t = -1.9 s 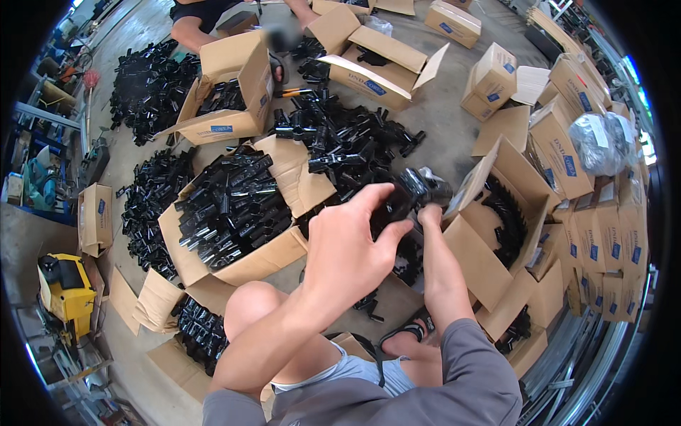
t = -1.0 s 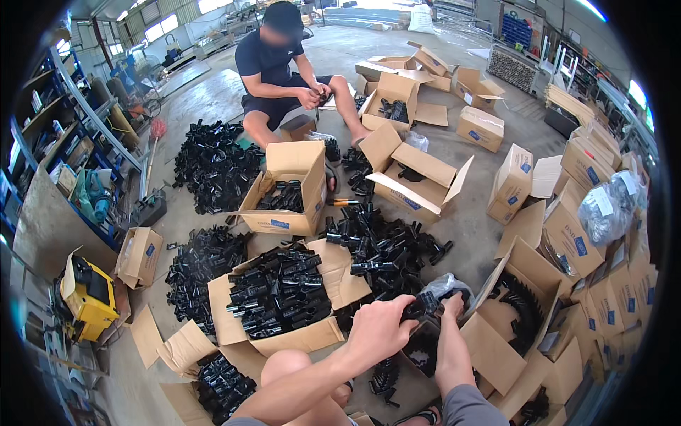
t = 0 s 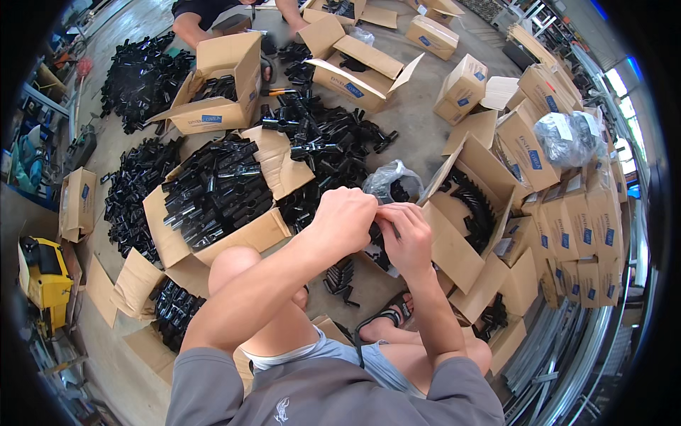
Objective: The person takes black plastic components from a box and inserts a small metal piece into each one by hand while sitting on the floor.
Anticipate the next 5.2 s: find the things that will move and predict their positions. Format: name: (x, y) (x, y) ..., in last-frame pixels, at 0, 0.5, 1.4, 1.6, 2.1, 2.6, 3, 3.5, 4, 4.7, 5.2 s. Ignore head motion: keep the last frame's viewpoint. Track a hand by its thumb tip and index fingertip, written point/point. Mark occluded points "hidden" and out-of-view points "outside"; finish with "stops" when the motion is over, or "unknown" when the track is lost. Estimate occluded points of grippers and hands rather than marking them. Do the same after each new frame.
black plastic hinged pipe joint: (377, 226) (379, 227) (385, 227) (375, 221) (376, 222) (398, 214) (400, 209) (410, 213) (411, 213) (398, 195) (400, 177)
left hand: (358, 226)/(359, 217) (360, 226)/(361, 218) (362, 230)/(362, 218) (358, 230)/(360, 219) (365, 236)/(365, 220) (386, 229)/(390, 205) (390, 217)/(402, 191) (397, 220)/(414, 196) (400, 221)/(415, 198) (388, 199)/(390, 192) (386, 192)/(394, 190)
right hand: (381, 218)/(381, 212) (379, 222)/(381, 217) (383, 225)/(386, 217) (380, 222)/(382, 214) (383, 225)/(384, 216) (404, 228)/(410, 191) (395, 229)/(400, 205) (400, 232)/(408, 208) (403, 231)/(411, 206) (420, 200)/(401, 212) (377, 248)/(379, 242)

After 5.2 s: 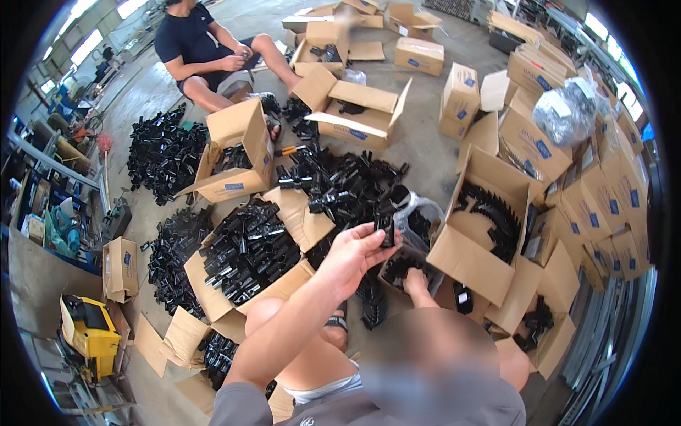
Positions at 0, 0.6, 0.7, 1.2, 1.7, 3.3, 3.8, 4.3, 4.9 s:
left hand: (379, 233)/(389, 228) (387, 234)/(392, 225) (391, 234)/(396, 225) (377, 228)/(370, 213) (384, 227)/(377, 208) stops
right hand: (405, 279)/(407, 273) (393, 272)/(396, 265) (393, 271)/(395, 264) (401, 232)/(403, 224) (394, 216)/(396, 208) (389, 217)/(391, 211) (392, 215)/(393, 210) (388, 213)/(388, 209) (391, 214)/(391, 216)

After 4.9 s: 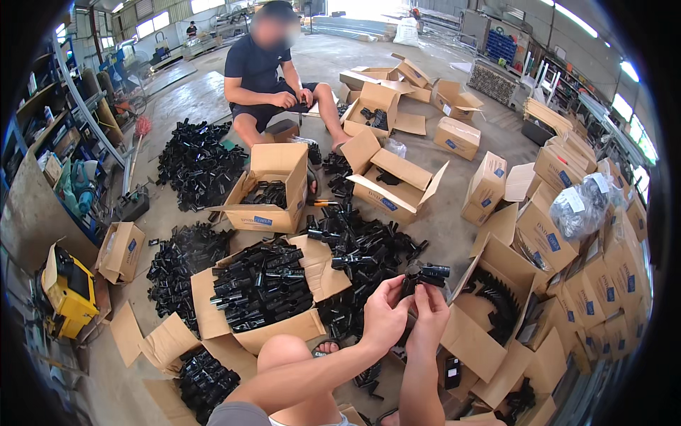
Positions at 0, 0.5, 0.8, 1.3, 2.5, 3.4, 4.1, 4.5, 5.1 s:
black plastic hinged pipe joint: (424, 278) (434, 276) (446, 282) (445, 282) (456, 306) (457, 322) (525, 396) hidden hidden
left hand: (412, 297)/(406, 278) (418, 299)/(415, 273) (425, 304)/(423, 275) (424, 307)/(422, 275) (441, 328)/(444, 312) (444, 341)/(438, 325) (439, 339)/(444, 329) (421, 309)/(421, 318) (422, 288)/(426, 292)
right hand: (420, 286)/(420, 287) (429, 290)/(430, 283) (437, 297)/(440, 288) (442, 298)/(442, 288) (471, 307)/(470, 300) (454, 331)/(471, 312) (528, 392)/(531, 395) (545, 392)/(538, 396) (381, 370)/(386, 368)

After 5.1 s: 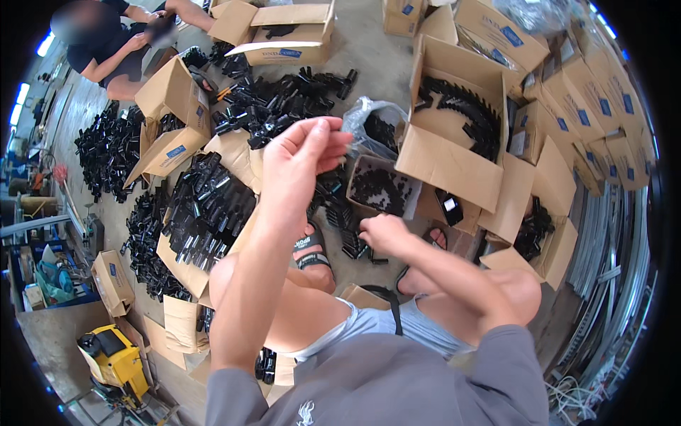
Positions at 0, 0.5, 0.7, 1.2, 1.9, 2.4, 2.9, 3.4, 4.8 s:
black plastic pipe joint half: (356, 245) (348, 230) (345, 243) (347, 161) (323, 112) (339, 122) (357, 145) (362, 159) (362, 156)
black plastic pipe joint half with tube socket: hidden hidden hidden hidden (430, 107) (465, 120) (433, 129) (386, 143) (367, 145)
left hand: (324, 123)/(339, 126) (313, 132)/(327, 126) (318, 139)/(326, 124) (362, 185)/(362, 157) (358, 125)/(352, 105) (373, 143)/(356, 113) (379, 168)/(360, 135) (364, 183)/(347, 156) (375, 192)/(367, 165)
right hand: (363, 236)/(369, 231) (344, 229)/(345, 228) (337, 217)/(340, 215) (357, 155)/(354, 155) (420, 104)/(429, 115) (454, 116)/(461, 106) (376, 165)/(364, 150) (384, 154)/(372, 149) (392, 162)/(384, 148)

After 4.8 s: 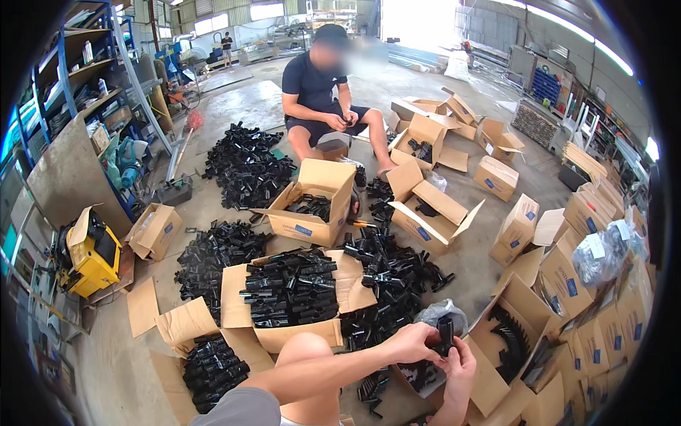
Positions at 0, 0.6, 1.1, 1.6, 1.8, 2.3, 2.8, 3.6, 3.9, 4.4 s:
black plastic pipe joint half: (443, 335) (447, 332) (445, 338) (450, 336) (443, 337) (448, 338) (431, 353) (448, 329) (419, 278) (414, 279)
black plastic pipe joint half with tube socket: (448, 331) (457, 329) (453, 332) (462, 331) (453, 331) (457, 331) (447, 346) (468, 340) (445, 291) (437, 286)
left hand: (436, 359)/(439, 343) (444, 355)/(445, 342) (440, 358)/(445, 336) (446, 355)/(445, 341) (442, 357)/(441, 343) (442, 357)/(441, 343) (425, 363)/(447, 333) (455, 337)/(461, 312) (430, 290)/(430, 263) (422, 294)/(424, 263)
right hand: (454, 348)/(454, 338) (461, 346)/(462, 336) (454, 346)/(456, 336) (466, 344)/(465, 335) (459, 344)/(459, 335) (459, 345)/(461, 336) (439, 359)/(444, 345) (463, 344)/(460, 332) (480, 341)/(474, 338) (449, 321)/(450, 322)

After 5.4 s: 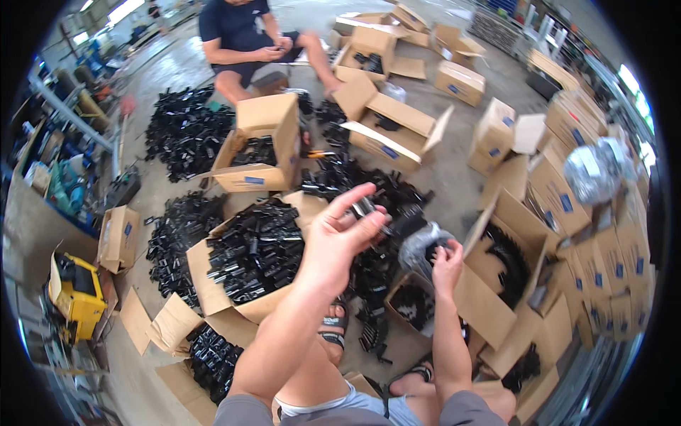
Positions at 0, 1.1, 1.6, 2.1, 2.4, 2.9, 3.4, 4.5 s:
black plastic pipe joint half: (366, 210) (426, 249) (431, 282) (433, 290) (434, 293) (426, 300) (424, 302) (417, 268)
black plastic pipe joint half with tube socket: (405, 224) (461, 264) (469, 292) (468, 306) (469, 311) (465, 315) (461, 319) (428, 273)
left hand: (381, 216)/(372, 187) (436, 265)/(433, 214) (446, 302)/(465, 266) (441, 316)/(465, 279) (440, 324)/(465, 283) (441, 326)/(466, 296) (436, 328)/(463, 300) (437, 279)/(433, 260)
right hand: (441, 247)/(447, 242) (450, 281)/(458, 272) (456, 293)/(460, 285) (455, 315)/(454, 275) (458, 317)/(453, 285) (453, 317)/(444, 284) (444, 322)/(446, 304) (445, 282)/(440, 277)

